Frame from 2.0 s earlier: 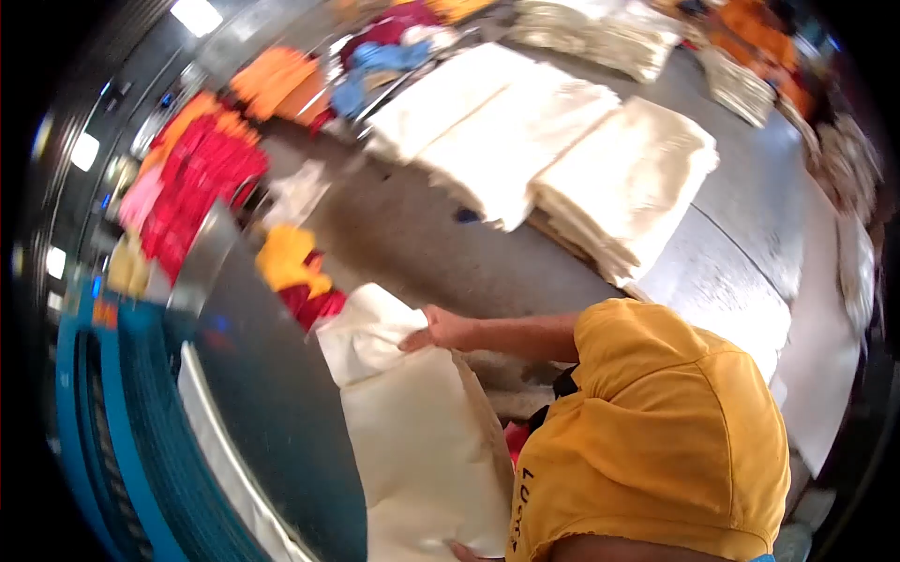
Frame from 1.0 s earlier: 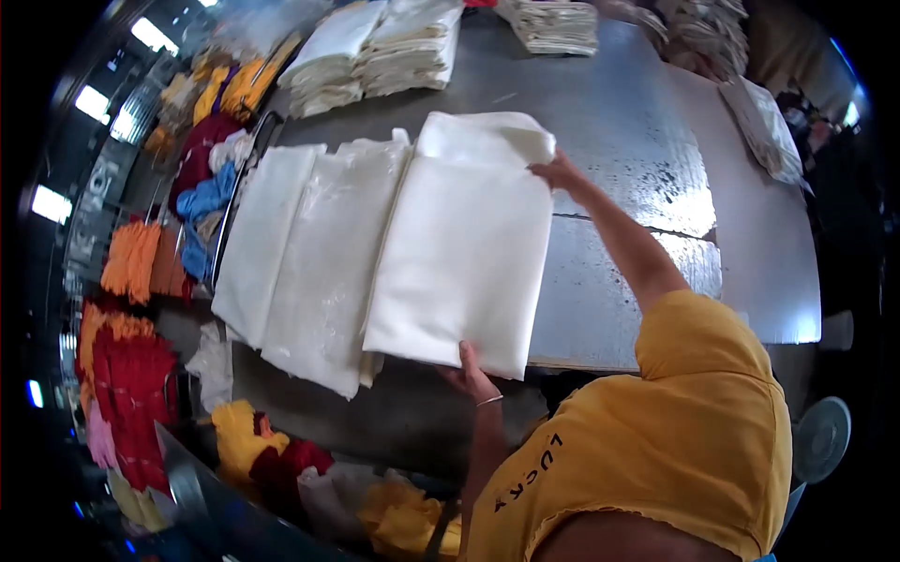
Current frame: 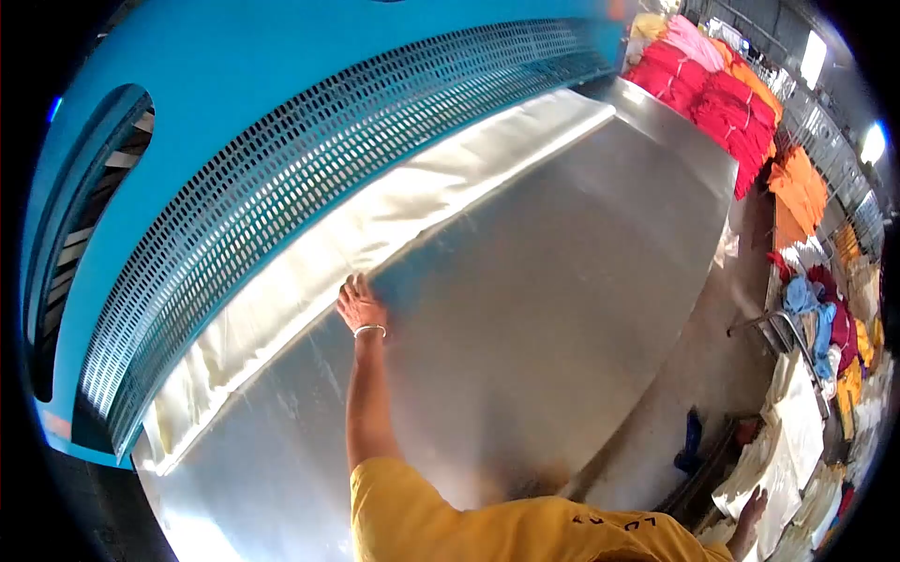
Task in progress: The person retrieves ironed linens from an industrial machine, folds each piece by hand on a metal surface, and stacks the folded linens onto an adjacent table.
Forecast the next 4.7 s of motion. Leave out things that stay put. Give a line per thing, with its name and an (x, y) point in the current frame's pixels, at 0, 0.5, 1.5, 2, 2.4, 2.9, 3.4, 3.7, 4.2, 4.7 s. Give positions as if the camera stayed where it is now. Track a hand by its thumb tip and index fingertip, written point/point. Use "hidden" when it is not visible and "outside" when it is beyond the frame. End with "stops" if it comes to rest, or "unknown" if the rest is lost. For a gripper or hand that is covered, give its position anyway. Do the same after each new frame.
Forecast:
cream satin linen sheet with red marking: (345, 246) (396, 304) (467, 359) (396, 409) (463, 368) (535, 369) (453, 413) (530, 388) (812, 343) (792, 410)
left hand: (371, 295)/(361, 276) (399, 448)/(396, 436) (531, 307)/(495, 289) (286, 547)/outside (393, 440)/(373, 423) (627, 410)/(600, 409) (466, 548)/(447, 547) (541, 454)/(516, 444) (778, 369)/(771, 354) (769, 383)/(769, 367)
right hand: (758, 488)/(764, 490) (609, 291)/(601, 289) (572, 333)/(564, 312) (579, 351)/(571, 337) (606, 306)/(601, 300) (622, 361)/(605, 326) (523, 357)/(515, 367) (597, 374)/(590, 375) (853, 383)/(852, 380) (806, 449)/(807, 453)

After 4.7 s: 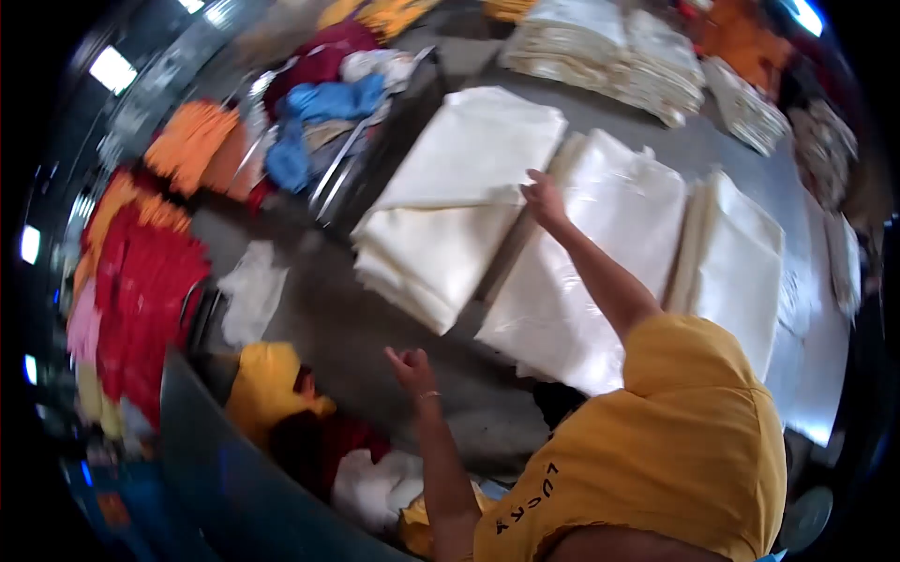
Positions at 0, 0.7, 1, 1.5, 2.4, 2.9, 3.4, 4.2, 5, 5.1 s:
left hand: (419, 353)/(395, 349) outside outside outside outside outside outside outside outside outside
right hand: (516, 192)/(520, 179) outside outside outside outside outside outside outside outside outside

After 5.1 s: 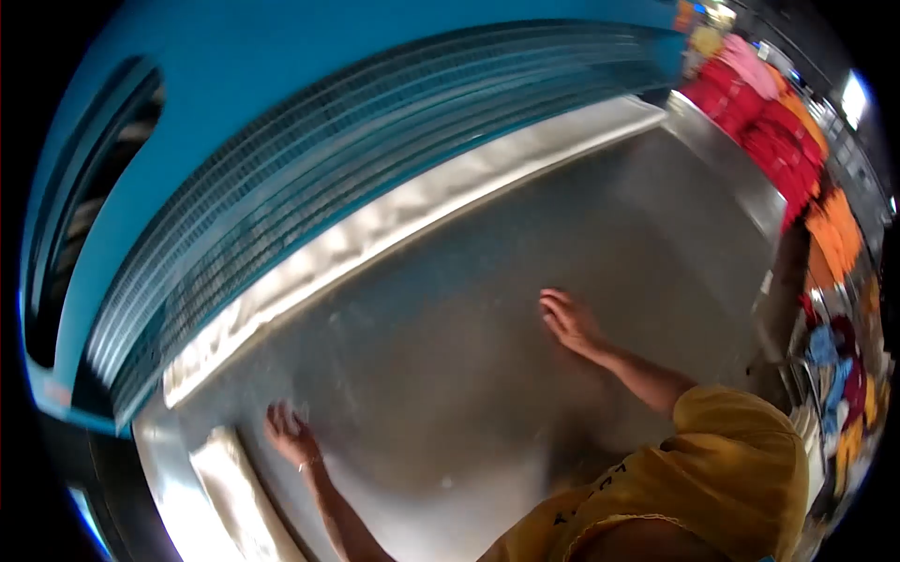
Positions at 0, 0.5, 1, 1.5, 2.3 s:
cream satin linen sheet with red marking: (394, 218) (446, 242) (499, 323) (538, 325) (502, 310)
left hand: (293, 420)/(280, 408) (500, 313)/(498, 314) (389, 523)/(387, 517) (665, 411)/(655, 389) (349, 421)/(342, 417)
right hand: (548, 319)/(546, 305) (636, 300)/(639, 289) (703, 272)/(693, 268) (713, 246)/(718, 234) (717, 311)/(718, 312)

